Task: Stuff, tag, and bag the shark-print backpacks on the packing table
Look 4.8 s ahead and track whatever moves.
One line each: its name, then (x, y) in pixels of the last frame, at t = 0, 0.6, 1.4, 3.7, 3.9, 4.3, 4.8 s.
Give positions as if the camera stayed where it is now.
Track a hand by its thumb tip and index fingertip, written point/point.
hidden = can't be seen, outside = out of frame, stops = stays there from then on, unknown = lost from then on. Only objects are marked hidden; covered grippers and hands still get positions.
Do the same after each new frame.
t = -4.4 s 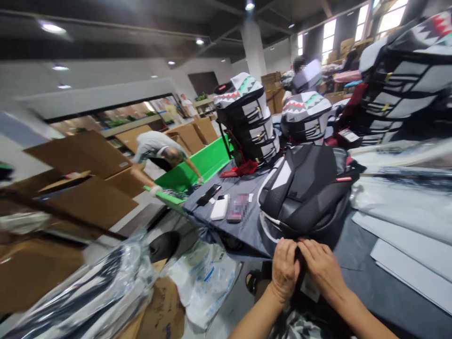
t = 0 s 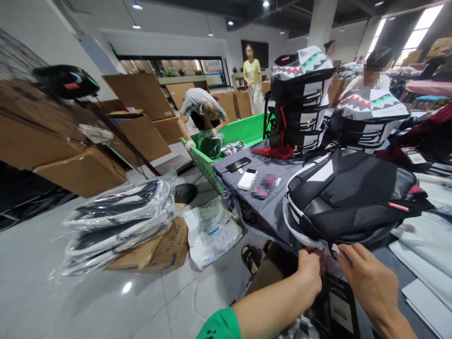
black and white backpack: (350, 201) (350, 199) (352, 201) (339, 204) (340, 202) (350, 201) (345, 200)
right hand: (337, 251)/(336, 249) (333, 269)/(327, 259) (335, 251)/(335, 250) unknown

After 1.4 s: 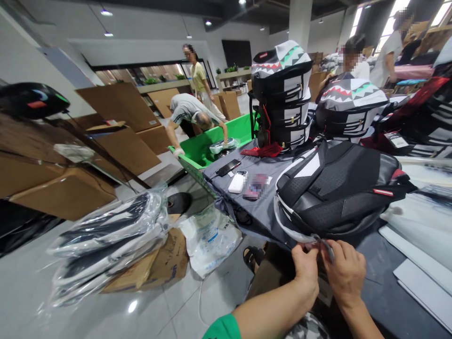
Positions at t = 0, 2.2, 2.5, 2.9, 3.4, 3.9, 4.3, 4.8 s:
black and white backpack: (338, 193) (326, 197) (327, 195) (335, 193) (331, 192) (334, 194) (339, 194) (343, 190)
left hand: (321, 242)/(315, 244) (335, 252)/(323, 247) (335, 253)/(324, 247) (338, 250)/(333, 250) (327, 246)/(330, 245) (330, 245)/(328, 244) (330, 243)/(324, 241) (301, 249)/(302, 241)
right hand: (326, 245)/(327, 243) outside unknown

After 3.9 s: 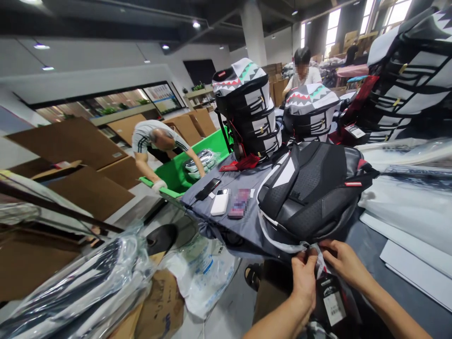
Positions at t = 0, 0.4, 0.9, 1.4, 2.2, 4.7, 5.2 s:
black and white backpack: (311, 196) (314, 194) (315, 191) (317, 194) (320, 190) (322, 186) (324, 201)
white tissue paper sheet: (317, 251) (317, 253) (302, 248) (301, 248) (294, 244) hidden hidden
left hand: (317, 248)/(317, 245) (317, 246)/(313, 244) (292, 260)/(291, 251) (300, 250)/(294, 246) (291, 240)/(292, 244) unknown
right hand: (320, 250)/(315, 251) (316, 248)/(320, 264) (309, 259)/(315, 256) (311, 251)/(312, 252) (307, 256)/(294, 247) (279, 176)/(280, 182) (298, 176)/(298, 177)

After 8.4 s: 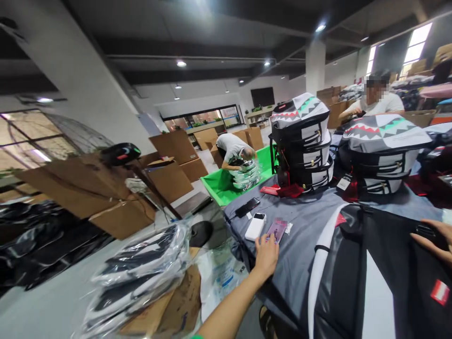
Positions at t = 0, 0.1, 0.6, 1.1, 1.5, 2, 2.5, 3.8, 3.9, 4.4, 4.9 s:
black and white backpack: hidden (384, 283) (400, 289) (395, 304) (386, 292) (378, 285) (393, 304) (390, 310) (395, 322) (392, 310) (397, 326)
left hand: (275, 243)/(277, 234) (286, 236)/(287, 227) (377, 234)/(378, 221) (375, 231)/(372, 232) (424, 272)/(402, 244) (407, 264)/(395, 237) (393, 248)/(397, 244) (389, 307)/(391, 281) outside/(399, 303) outside/(399, 295) (387, 259)/(376, 235)

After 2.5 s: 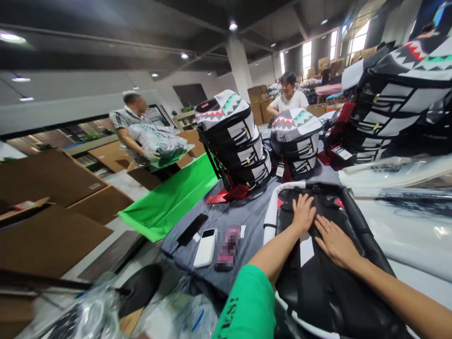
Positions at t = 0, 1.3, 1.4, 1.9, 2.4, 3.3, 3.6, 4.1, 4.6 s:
black and white backpack: (323, 254) (323, 260) (327, 267) (324, 259) (327, 270) (322, 259) stops
clear plastic bag with black print: (410, 200) (410, 200) (410, 200) (410, 200) (410, 200) (410, 200) (427, 206) outside (401, 291)
left hand: (316, 212)/(319, 207) (322, 258)/(320, 237) (329, 280)/(326, 252) (339, 291)/(324, 247) (315, 223)/(306, 206) (347, 261)/(342, 234) (344, 260)/(342, 235) (351, 255)/(342, 234) (297, 266)/(298, 266)
right hand: (317, 240)/(313, 226) (323, 324)/(321, 317) outside (314, 225)/(311, 212) (326, 216)/(319, 207) (372, 222)/(381, 229) unknown

